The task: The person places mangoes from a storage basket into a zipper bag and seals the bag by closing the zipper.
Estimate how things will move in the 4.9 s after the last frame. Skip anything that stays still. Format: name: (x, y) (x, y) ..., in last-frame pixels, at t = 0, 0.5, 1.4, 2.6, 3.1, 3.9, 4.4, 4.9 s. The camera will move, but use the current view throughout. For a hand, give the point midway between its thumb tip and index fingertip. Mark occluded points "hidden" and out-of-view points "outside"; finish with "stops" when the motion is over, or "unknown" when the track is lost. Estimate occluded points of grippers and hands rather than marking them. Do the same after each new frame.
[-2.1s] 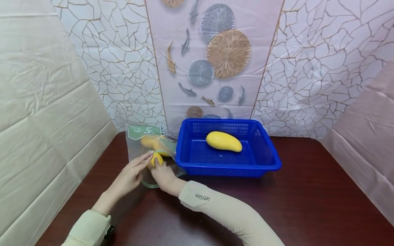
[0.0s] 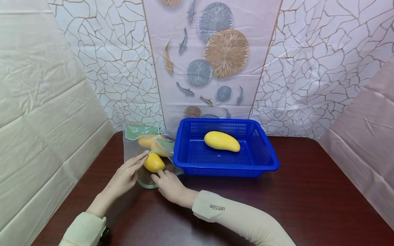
right hand: (161, 180) (162, 182) (169, 180) (190, 183) (202, 179) (222, 162) (234, 152) (232, 143)

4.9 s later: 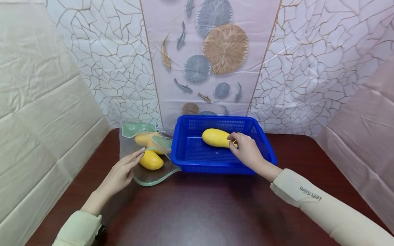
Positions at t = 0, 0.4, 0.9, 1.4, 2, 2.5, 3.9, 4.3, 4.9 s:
yellow mango: (219, 138) (219, 138) (219, 138) (220, 139) (219, 138) (219, 138) (215, 144) (214, 143) (210, 138)
right hand: (231, 141) (227, 135) (223, 135) (223, 141) (222, 140) (222, 138) (222, 142) (218, 142) (216, 138)

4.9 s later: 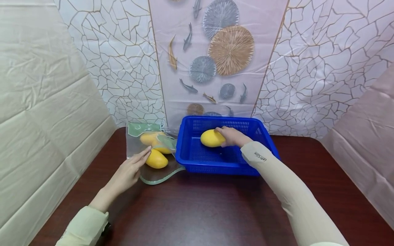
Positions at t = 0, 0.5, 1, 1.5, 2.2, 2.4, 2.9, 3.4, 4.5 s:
yellow mango: (215, 138) (217, 134) (217, 129) (216, 130) (213, 134) (213, 135) (212, 134) (208, 139) (197, 150)
right hand: (221, 138) (223, 134) (224, 130) (224, 131) (222, 135) (222, 135) (222, 135) (219, 140) (209, 151)

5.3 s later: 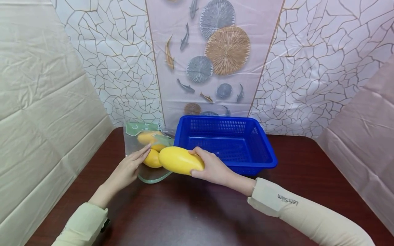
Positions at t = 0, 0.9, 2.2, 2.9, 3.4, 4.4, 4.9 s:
yellow mango: (180, 161) (163, 173) (158, 176) (153, 176) (150, 172) (151, 155) (146, 154)
yellow mango: (153, 158) (153, 158) (153, 158) (156, 156) (153, 154) (148, 141) (147, 140)
left hand: (149, 157) (149, 157) (149, 160) (150, 161) (148, 160) (145, 157) (135, 156)
right hand: (193, 163) (174, 175) (165, 179) (161, 181) (156, 171) (152, 157) (151, 158)

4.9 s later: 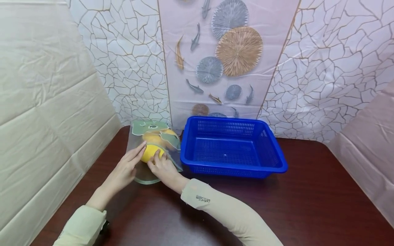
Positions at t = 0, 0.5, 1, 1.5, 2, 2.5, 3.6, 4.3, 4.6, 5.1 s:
left hand: (144, 156) (144, 158) (145, 158) (148, 166) (142, 167) (132, 166) (124, 166) (134, 160) (136, 159) (136, 163)
right hand: (159, 158) (163, 162) (164, 165) (164, 170) (163, 181) (159, 186) (143, 187) (136, 167) (134, 163) (134, 163)

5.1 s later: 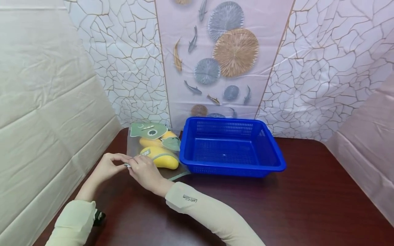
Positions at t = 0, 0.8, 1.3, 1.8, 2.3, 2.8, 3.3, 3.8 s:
clear zipper bag with green print: (154, 149) (154, 150) (152, 149) (150, 149) (146, 149) stops
yellow mango: (159, 157) (159, 158) (159, 158) (155, 158) (152, 158) (150, 159) stops
left hand: (136, 163) (136, 166) (128, 168) (121, 169) (115, 169) (111, 169) stops
right hand: (134, 164) (137, 165) (142, 169) (153, 169) (162, 168) (172, 167) (176, 170) (175, 175)

